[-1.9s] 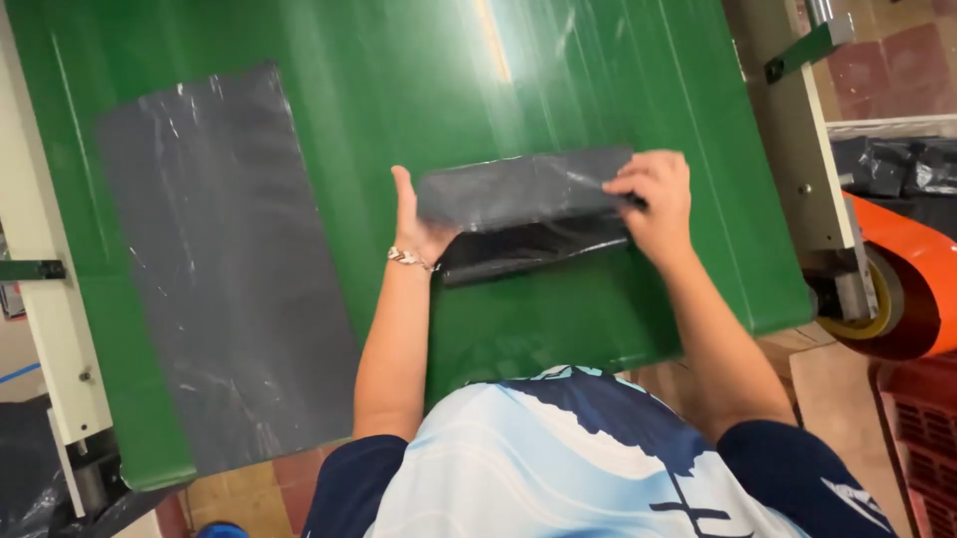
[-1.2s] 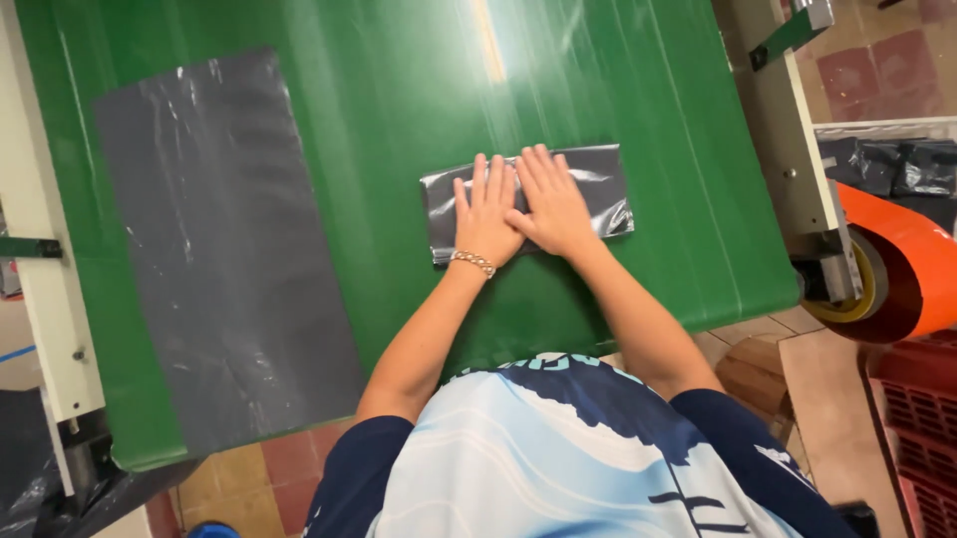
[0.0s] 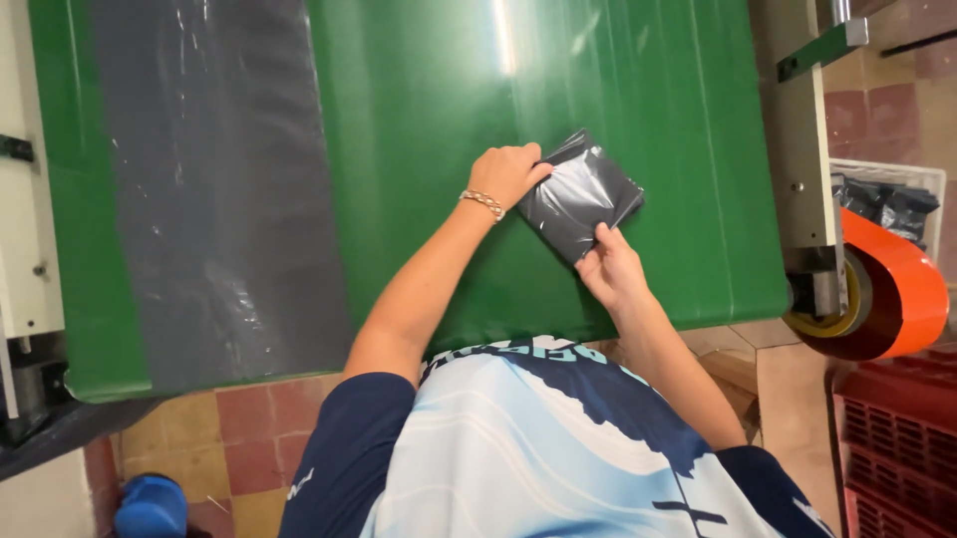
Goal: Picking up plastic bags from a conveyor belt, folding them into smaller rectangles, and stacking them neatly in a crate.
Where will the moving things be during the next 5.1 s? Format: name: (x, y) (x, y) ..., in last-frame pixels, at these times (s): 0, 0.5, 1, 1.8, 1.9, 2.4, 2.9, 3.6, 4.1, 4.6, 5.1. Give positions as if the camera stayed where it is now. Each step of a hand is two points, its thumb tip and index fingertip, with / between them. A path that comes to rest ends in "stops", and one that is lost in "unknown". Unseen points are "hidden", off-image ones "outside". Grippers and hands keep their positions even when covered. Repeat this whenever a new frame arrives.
black plastic bag: (221, 172) (221, 172) (206, 204) (190, 194) (187, 195) (198, 204) (218, 202) (196, 228) (240, 155) (244, 157) (226, 158)
left hand: (551, 166)/(527, 167) (469, 261)/(438, 207) (288, 377)/(246, 324) (236, 349)/(232, 328) (222, 352)/(227, 339) (275, 349)/(263, 320) (300, 376)/(267, 324) (150, 372)/(153, 358) (92, 104)/(87, 105) (117, 89)/(51, 57) (17, 121)/(143, 136)
right hand: (599, 223)/(595, 213) (495, 283)/(501, 256) (321, 379)/(286, 331) (269, 331)/(277, 321) (272, 319)/(277, 316) (307, 326)/(312, 284) (307, 294)/(329, 296) (350, 319)/(333, 317) (285, 98)/(293, 99) (263, 70)/(262, 14) (236, 82)/(223, 69)

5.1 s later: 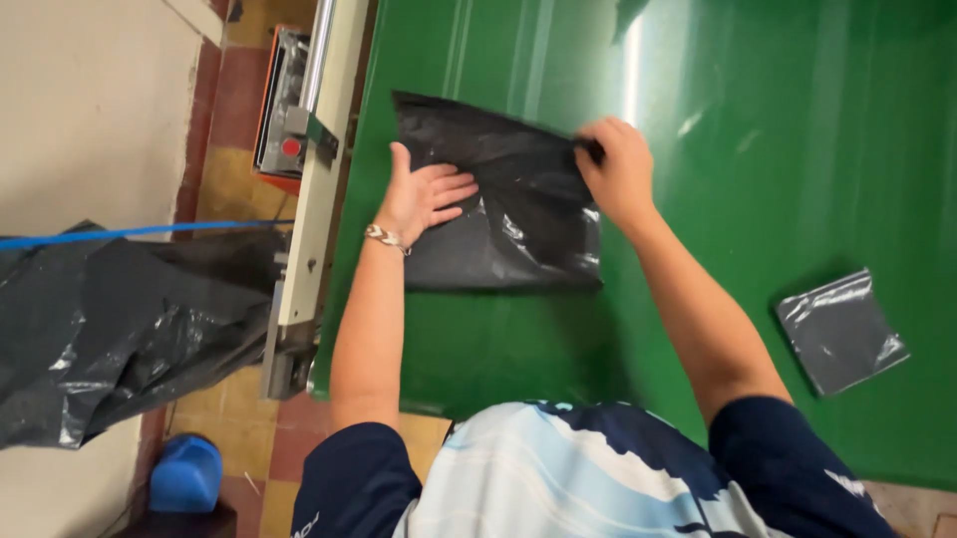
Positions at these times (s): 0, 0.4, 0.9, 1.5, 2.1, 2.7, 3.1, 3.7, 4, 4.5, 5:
black plastic bag: (842, 332) (842, 332) (842, 332) (842, 332) (842, 332) (842, 332) (867, 300) hidden hidden hidden hidden
black plastic bag: (501, 202) (497, 244) (503, 248) (559, 261) (710, 318) (811, 327) (805, 329) (938, 515) outside outside outside
left hand: (393, 142)/(457, 170) (398, 214)/(387, 197) (452, 301)/(444, 307) (538, 246)/(513, 249) (718, 324)/(702, 313) (831, 300)/(826, 266) (814, 300)/(811, 273) (939, 466)/(952, 448) (819, 407)/(824, 399) (824, 407)/(826, 400) (773, 421)/(770, 419)
right hand: (581, 151)/(581, 140) (580, 280)/(568, 276) (505, 325)/(484, 282) (580, 295)/(570, 290) (712, 335)/(743, 317) (851, 358)/(904, 345) (853, 367)/(932, 350) outside outside outside outside

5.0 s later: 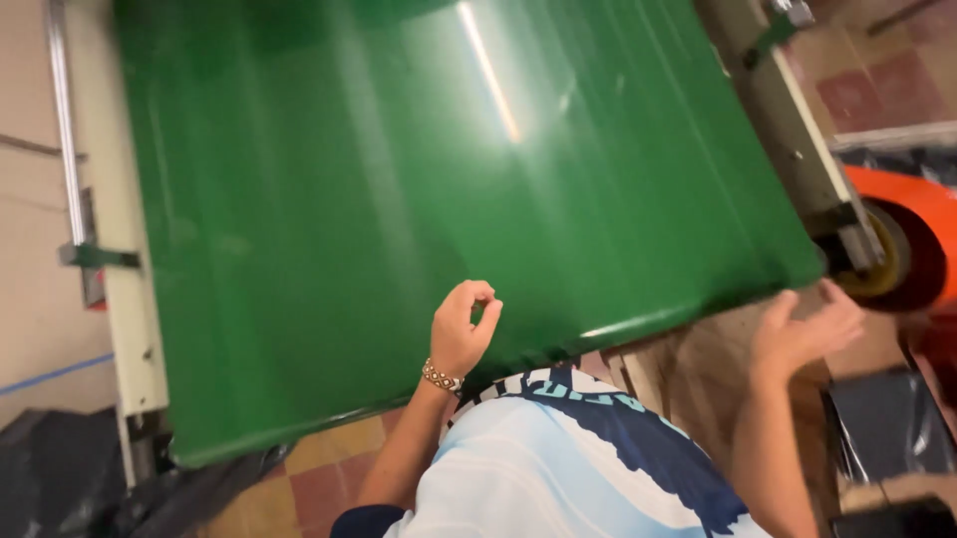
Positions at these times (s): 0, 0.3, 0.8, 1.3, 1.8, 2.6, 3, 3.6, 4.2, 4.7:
black plastic bag: hidden hidden hidden hidden outside outside (560, 171) (575, 176) (548, 139) (540, 134)
left hand: (493, 301)/(492, 301) (400, 338)/(394, 338) (312, 369)/(309, 370) (320, 357)/(318, 361) (390, 338)/(386, 339) (553, 327)/(549, 279) (571, 346)/(570, 319) (546, 348)/(544, 341) (468, 89)/(458, 86) (459, 85)/(452, 90)
right hand: (789, 301)/(824, 287) (594, 254)/(603, 243) (493, 272)/(498, 265) (513, 274)/(518, 270) (578, 269)/(583, 261) (662, 234)/(706, 218) (685, 280)/(712, 281) (703, 292)/(707, 268) (602, 74)/(610, 81) (578, 81)/(616, 49)

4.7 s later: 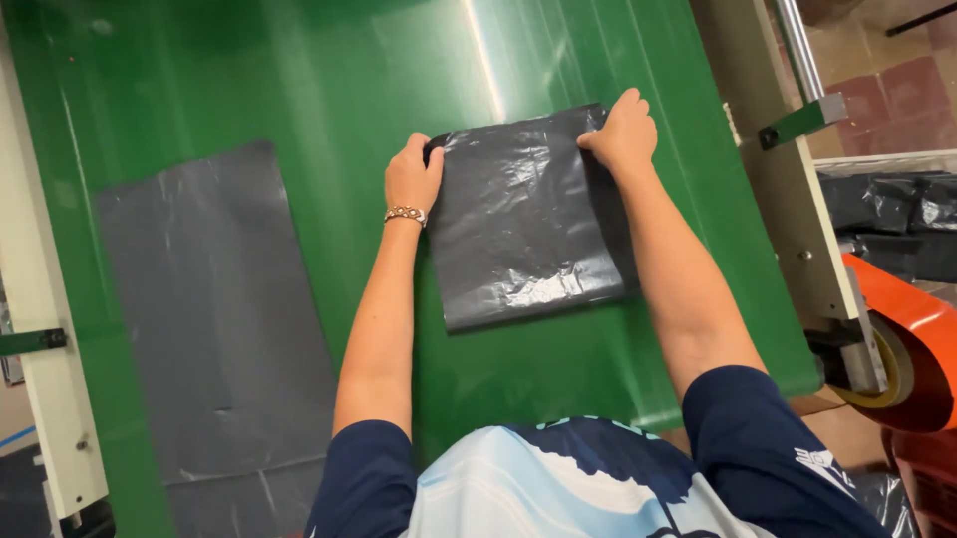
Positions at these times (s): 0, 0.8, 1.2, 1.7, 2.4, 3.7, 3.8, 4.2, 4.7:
black plastic bag: (529, 217) (537, 255) (540, 271) (539, 278) (564, 309) (570, 292) stops
black plastic bag: (221, 344) (221, 344) (221, 344) (221, 344) (221, 344) (201, 420) (189, 428) (164, 448) (161, 406)
left hand: (437, 149)/(430, 152) (417, 195)/(477, 201) (450, 260)/(436, 239) (547, 286)/(532, 243) (560, 346)/(547, 330) (231, 447)/(229, 442) (220, 480)/(221, 487) outside (248, 477)/(234, 433)
right hand: (577, 141)/(623, 109) (605, 202)/(609, 188) (636, 272)/(628, 274) (507, 277)/(518, 228) (536, 374)/(528, 352) (309, 462)/(285, 408) (295, 460)/(273, 394) outside/(283, 498) outside/(303, 502)

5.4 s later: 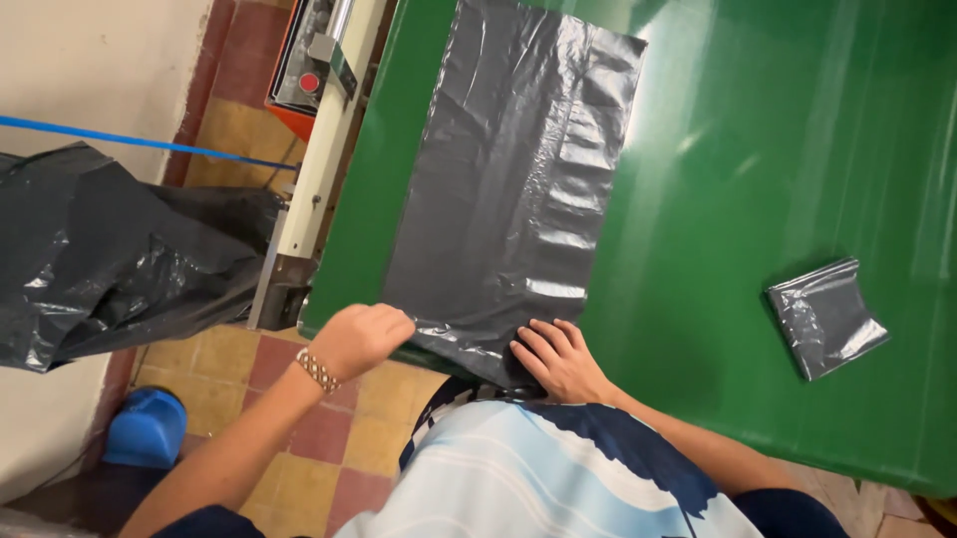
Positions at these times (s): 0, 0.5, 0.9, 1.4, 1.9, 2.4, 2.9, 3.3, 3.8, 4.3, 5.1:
black plastic bag: (511, 194) (531, 113) (531, 104) (535, 98) (522, 142) (527, 161) (555, 197) (554, 202) (759, 284) (816, 310) (898, 486)
left hand: (401, 330)/(407, 331) (484, 36)/(473, 45) (488, 3)/(475, 9) (497, 22)/(525, 72) (451, 132)/(421, 85) (470, 224)/(463, 218) (512, 141)/(511, 176) (533, 169)/(524, 158) (744, 250)/(749, 238) (827, 265)/(811, 257) outside
right hand: (513, 397)/(514, 347) (619, 123)/(636, 125) (616, 55)/(635, 42) (609, 59)/(607, 38) (576, 192)/(571, 184) (503, 245)/(495, 196) (569, 245)/(557, 233) (568, 232)/(569, 216) (762, 317)/(848, 297) (863, 334)/(909, 315) (932, 526)/(943, 525)

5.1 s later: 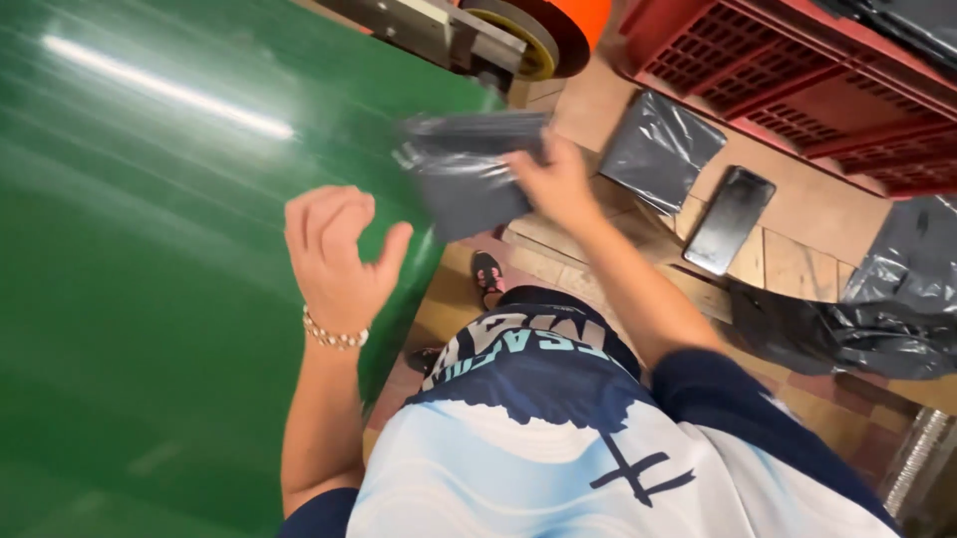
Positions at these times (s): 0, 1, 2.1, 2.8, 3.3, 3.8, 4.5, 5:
black plastic bag: (471, 169) (663, 148) stops
black plastic bag: hidden hidden hidden hidden hidden outside outside (254, 225)
left hand: (411, 224)/(371, 209) (406, 268)/(388, 255) (349, 372)/(344, 366) outside outside (258, 513)/(252, 508) (360, 394)/(314, 376) (386, 351)/(353, 338)
right hand: (509, 156)/(510, 143) (672, 138)/(723, 113) (603, 130)/(637, 107) (290, 367)/(278, 343) (250, 371)/(240, 349) (302, 304)/(294, 284) (365, 195)/(357, 156) (409, 194)/(426, 173)

